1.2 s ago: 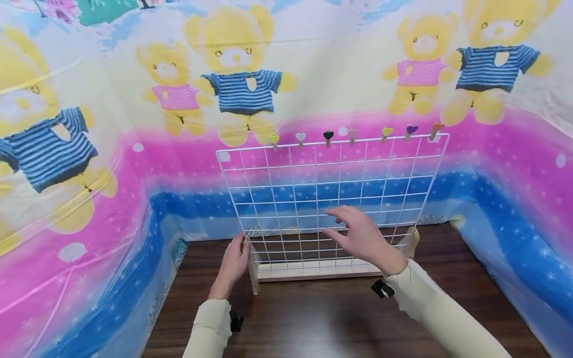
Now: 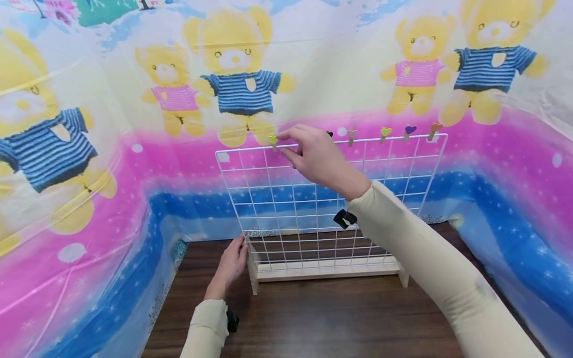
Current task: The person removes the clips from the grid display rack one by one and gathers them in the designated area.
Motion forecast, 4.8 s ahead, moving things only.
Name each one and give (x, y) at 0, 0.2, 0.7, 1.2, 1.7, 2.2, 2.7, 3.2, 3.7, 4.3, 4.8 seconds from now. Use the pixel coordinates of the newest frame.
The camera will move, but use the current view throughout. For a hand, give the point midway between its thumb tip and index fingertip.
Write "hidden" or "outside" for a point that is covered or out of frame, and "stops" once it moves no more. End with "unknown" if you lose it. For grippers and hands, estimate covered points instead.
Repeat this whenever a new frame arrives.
yellow heart clip: (273, 141) (274, 141) (274, 139) (274, 139) (274, 140) (281, 178) (290, 227) (295, 262) (298, 282) (296, 296) (294, 303)
right hand: (272, 150) (268, 144) (265, 143) (266, 144) (267, 142) (272, 179) (282, 226) (288, 257) (291, 274) (291, 289) (289, 295)

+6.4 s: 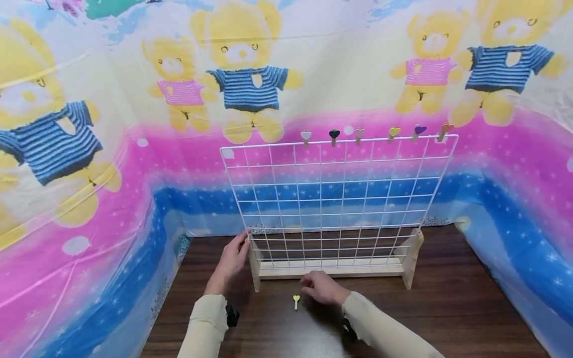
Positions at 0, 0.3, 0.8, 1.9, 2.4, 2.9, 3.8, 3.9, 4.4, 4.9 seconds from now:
white heart clip: (306, 137) (306, 137) (306, 137) (306, 137) (307, 136) (308, 140) (304, 195) (305, 202) (305, 236) (307, 269)
right hand: (295, 281) (297, 269) (300, 242) (300, 143) (295, 137) (296, 142) (294, 196) (294, 202) (295, 233) (298, 263)

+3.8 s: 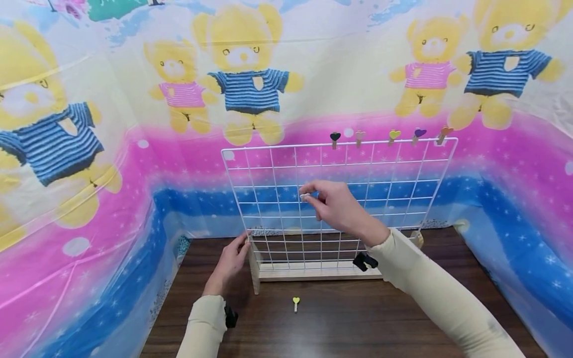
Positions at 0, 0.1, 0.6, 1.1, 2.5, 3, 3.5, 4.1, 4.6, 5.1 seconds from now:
white heart clip: (304, 197) (305, 204) (305, 238) (307, 271) (309, 302) stops
right hand: (295, 198) (295, 203) (295, 235) (298, 265) (301, 294) (303, 294) (303, 292) (303, 291) (307, 279) (309, 252)

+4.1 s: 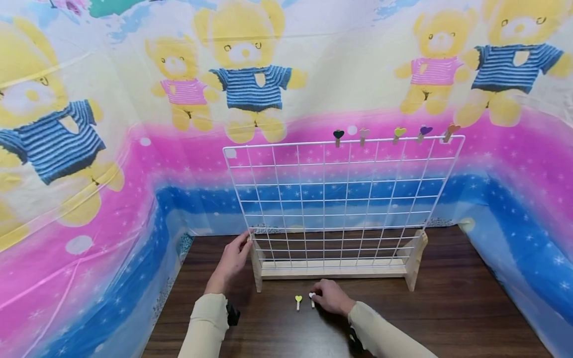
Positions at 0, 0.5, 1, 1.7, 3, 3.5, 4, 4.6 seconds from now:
right hand: (305, 289) (309, 277) (311, 251) (322, 199) (326, 137) (325, 137) (325, 140) (323, 142)

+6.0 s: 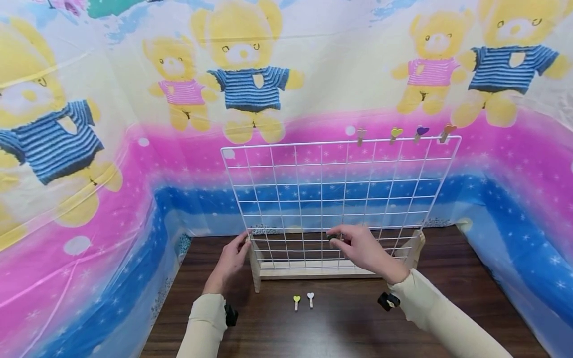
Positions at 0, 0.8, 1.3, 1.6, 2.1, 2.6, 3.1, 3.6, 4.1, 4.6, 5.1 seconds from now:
dark green heart clip: (333, 239) (332, 273) (330, 289) (327, 296) stops
right hand: (320, 236) (321, 266) (320, 282) (318, 288) (317, 289) (315, 288) (314, 288) (319, 283) (327, 268) (331, 244) (340, 212)

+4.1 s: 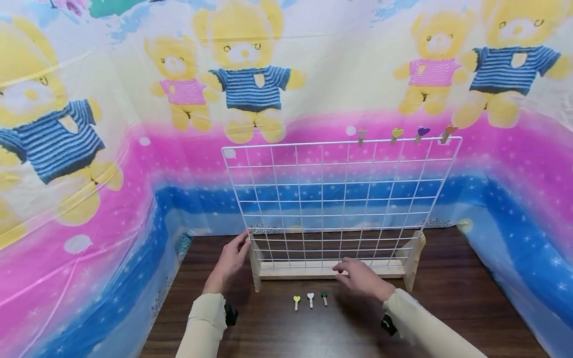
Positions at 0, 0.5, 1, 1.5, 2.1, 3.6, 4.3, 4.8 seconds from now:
pink heart clip: (362, 136) (362, 136) (362, 136) (362, 136) (362, 136) (360, 152) (352, 213) (345, 246)
right hand: (327, 268) (331, 244) (340, 213) (348, 180) (351, 137) (349, 151) (341, 209) (334, 242)

